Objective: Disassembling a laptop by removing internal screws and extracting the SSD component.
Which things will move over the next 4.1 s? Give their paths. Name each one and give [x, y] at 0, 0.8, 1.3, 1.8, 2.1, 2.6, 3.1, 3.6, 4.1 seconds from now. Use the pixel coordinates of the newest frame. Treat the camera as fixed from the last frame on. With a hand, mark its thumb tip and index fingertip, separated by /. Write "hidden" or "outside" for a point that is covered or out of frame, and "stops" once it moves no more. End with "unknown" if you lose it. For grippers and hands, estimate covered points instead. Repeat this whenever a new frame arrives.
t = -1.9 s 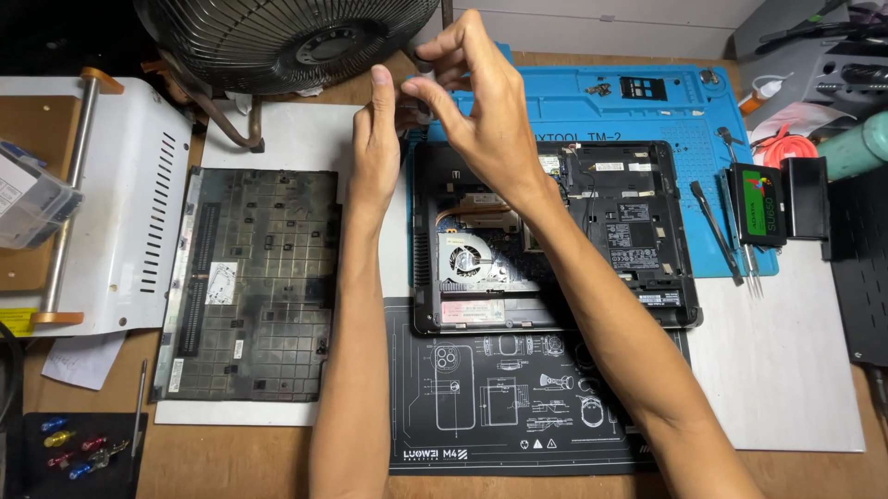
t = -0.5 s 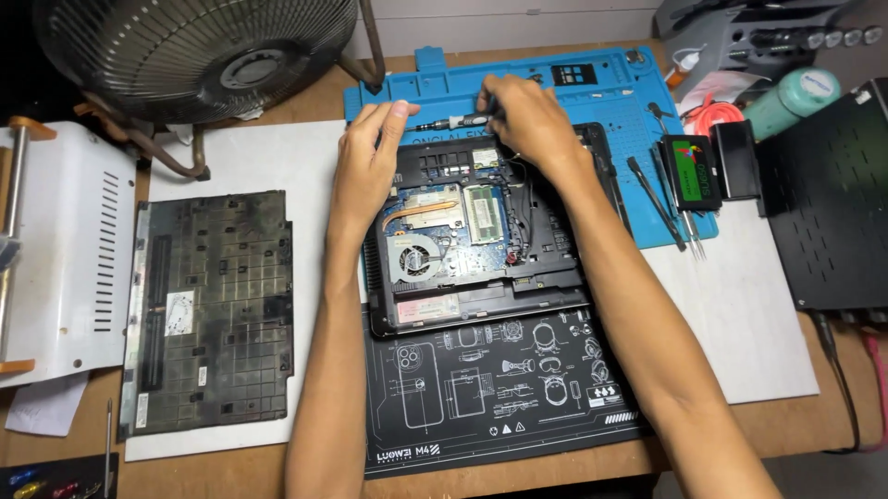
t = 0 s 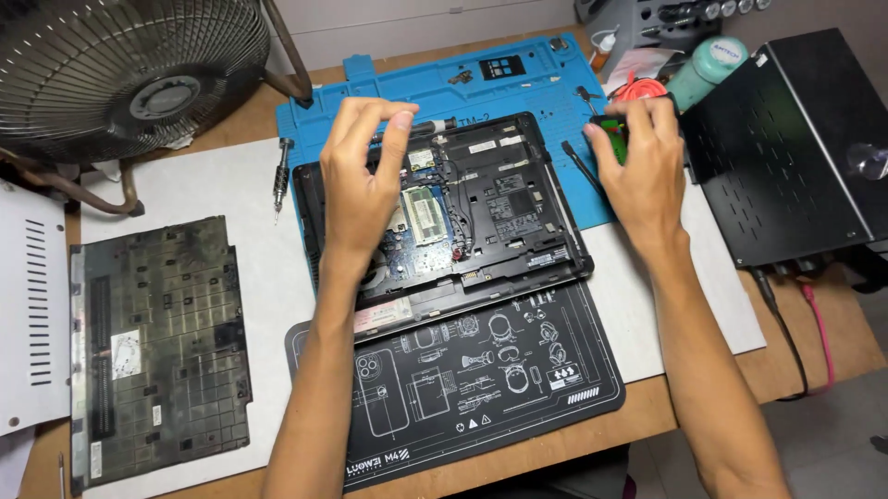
black SSD with green label: [615, 141] [618, 144] [613, 146] [621, 148] [632, 137] [593, 181] [608, 158] [583, 176] [584, 164]
black metal drive caddy: hidden hidden hidden hidden hidden [560, 175] [526, 191] [507, 185] [505, 183]
left hand: [403, 116]/[417, 115] [605, 262]/[583, 260] [568, 225]/[558, 227] [557, 219]/[555, 214] [558, 219]/[556, 212] [557, 203]/[597, 172] [565, 204]/[531, 157] [475, 151]/[519, 160] [466, 146]/[529, 151]
right hand: [591, 128]/[609, 114] [593, 160]/[631, 135] [591, 164]/[628, 135] [595, 164]/[644, 131] [599, 160]/[650, 124] [596, 186]/[573, 135] [619, 165]/[622, 130] [598, 170]/[584, 138] [606, 156]/[592, 144]

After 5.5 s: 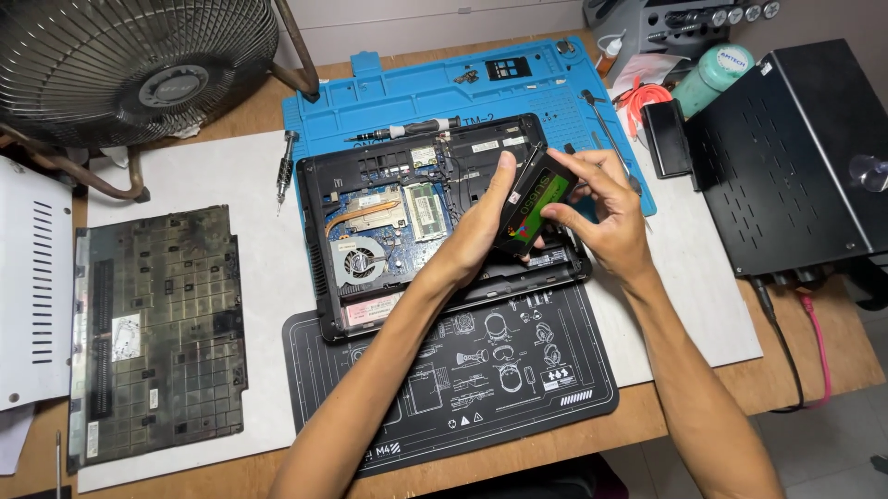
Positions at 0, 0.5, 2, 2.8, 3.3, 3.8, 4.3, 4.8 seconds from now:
black SSD with green label: [537, 202] [538, 199] [299, 120] [173, 130] [152, 118] [394, 132] [448, 161] [432, 152]
black metal drive caddy: [520, 187] [526, 198] [296, 125] [158, 133] [150, 123] [393, 138] [447, 166] [431, 157]
silver and black precision screwdriver: hidden hidden hidden [285, 170] [292, 150] [604, 93] [604, 92] [541, 112]
left hand: [509, 157]/[554, 196] [550, 194]/[562, 148] [312, 99]/[315, 73] [178, 133]/[180, 121] [147, 95]/[143, 89] [405, 114]/[403, 87] [460, 145]/[471, 118] [466, 144]/[462, 131]
right hand: [542, 208]/[557, 153] [576, 178]/[565, 166] [575, 164]/[569, 161] [283, 145]/[262, 163] [293, 165]/[292, 145] [592, 101]/[599, 93] [589, 96]/[594, 92] [521, 115]/[517, 121]

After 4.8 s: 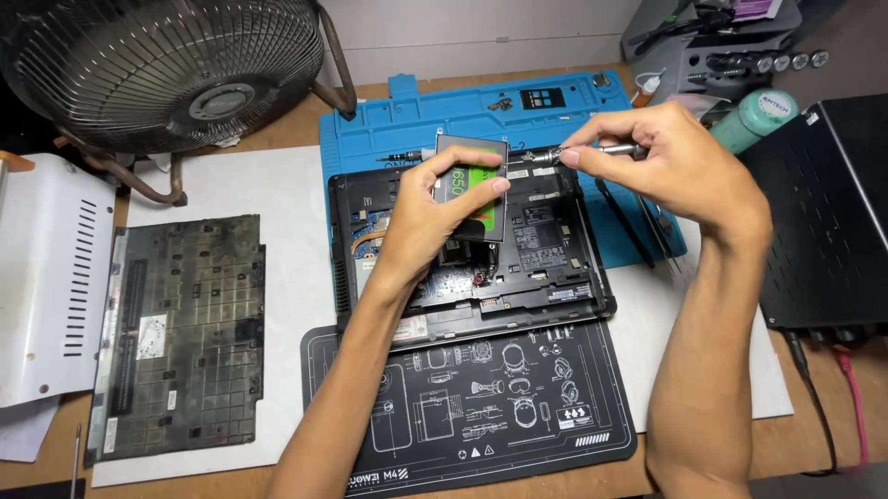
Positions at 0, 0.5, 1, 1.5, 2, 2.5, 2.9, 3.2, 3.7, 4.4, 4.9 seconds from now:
black SSD with green label: [472, 187] [465, 183] [456, 181] [440, 183] [431, 196] [432, 198] [432, 200] [431, 199] [429, 198] [435, 199] [446, 197]
black metal drive caddy: [470, 191] [463, 187] [455, 185] [439, 188] [429, 200] [431, 202] [431, 204] [430, 203] [428, 202] [435, 203] [444, 201]
silver and black precision screwdriver: [583, 154] [568, 162] [555, 166] [557, 143] [546, 149] [544, 153] [544, 157] [544, 156] [540, 158] [546, 155] [576, 153]
left hand: [507, 182]/[503, 168] [498, 178]/[490, 180] [487, 178]/[478, 185] [453, 158]/[440, 134] [442, 169]/[427, 150] [445, 171]/[428, 148] [446, 173]/[427, 150] [447, 172]/[426, 148] [444, 171]/[426, 148] [452, 173]/[432, 150] [460, 170]/[448, 133]
right hand: [564, 157]/[558, 161] [547, 169]/[544, 167] [536, 175]/[535, 178] [547, 158]/[547, 140] [536, 170]/[536, 145] [539, 142]/[569, 179] [530, 146]/[541, 175] [526, 150]/[538, 169] [527, 142]/[572, 181] [533, 140]/[593, 180] [566, 160]/[578, 164]

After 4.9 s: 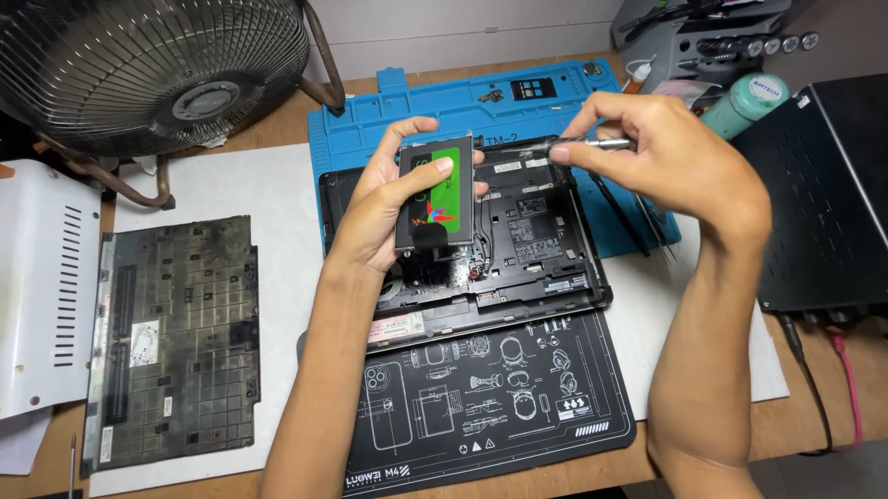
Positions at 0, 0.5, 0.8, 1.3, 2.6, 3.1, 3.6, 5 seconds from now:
black SSD with green label: [436, 193] [437, 188] [433, 191] [456, 208] [449, 204] [415, 177] [414, 174] [402, 169]
black metal drive caddy: [434, 197] [436, 194] [432, 196] [455, 213] [448, 208] [414, 183] [413, 179] [401, 173]
silver and black precision screwdriver: [566, 146] [615, 144] [623, 139] [561, 160] [546, 166] [537, 183] [528, 185] [517, 192]
left hand: [449, 165]/[436, 128] [455, 165]/[446, 141] [451, 162]/[452, 151] [484, 180]/[491, 163] [476, 179]/[470, 181] [423, 146]/[426, 122] [418, 145]/[419, 122] [408, 140]/[404, 115]
right hand: [556, 153]/[568, 156] [613, 148]/[622, 154] [617, 145]/[627, 149] [547, 155]/[558, 182] [530, 171]/[539, 176] [524, 209]/[526, 187] [502, 203]/[512, 177] [503, 192]/[520, 201]

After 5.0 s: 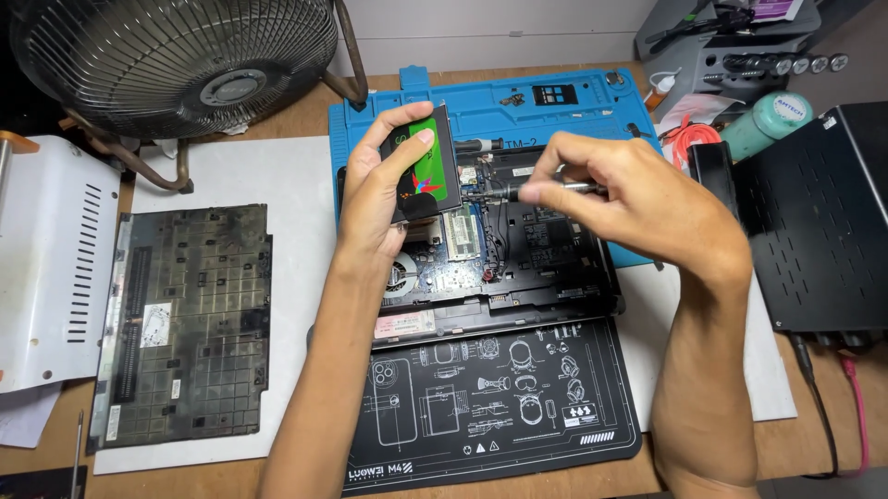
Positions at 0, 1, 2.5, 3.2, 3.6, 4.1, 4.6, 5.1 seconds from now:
black SSD with green label: [423, 164] [423, 166] [442, 166] [464, 177] [463, 178] [467, 179] [458, 174] [452, 164]
black metal drive caddy: [422, 168] [422, 170] [442, 166] [464, 174] [464, 176] [467, 176] [458, 172] [452, 163]
silver and black precision screwdriver: [538, 191] [541, 188] [641, 138] [565, 156] [564, 158] [564, 157] [551, 154] [559, 146]
left hand: [431, 135]/[428, 110] [432, 137]/[422, 100] [439, 138]/[397, 81] [488, 171]/[485, 150] [480, 158]/[480, 156] [481, 158]/[481, 157] [471, 151]/[469, 151] [459, 157]/[449, 137]
right hand: [524, 191]/[540, 201] [520, 183]/[527, 193] [626, 140]/[647, 143] [549, 151]/[563, 176] [547, 155]/[557, 176] [550, 160]/[555, 169] [535, 153]/[545, 171] [547, 156]/[556, 144]

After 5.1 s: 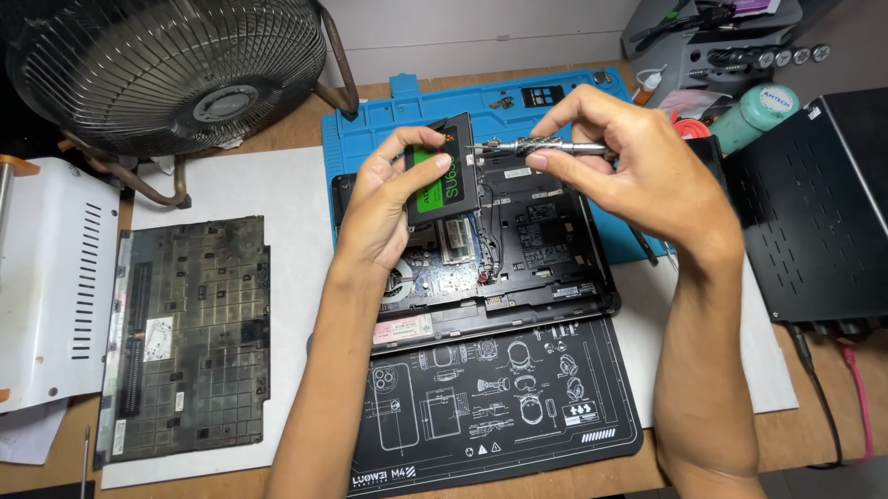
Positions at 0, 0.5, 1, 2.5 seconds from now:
black SSD with green label: [441, 169] [417, 156] [421, 152] [413, 149]
black metal drive caddy: [441, 168] [420, 156] [421, 151] [413, 147]
silver and black precision screwdriver: [544, 147] [537, 168] [528, 173] [526, 179]
left hand: [447, 161]/[437, 142] [417, 144]/[379, 107] [418, 145]/[385, 105] [444, 156]/[401, 103]
right hand: [532, 157]/[541, 146] [521, 187]/[524, 163] [510, 192]/[518, 172] [511, 180]/[533, 198]

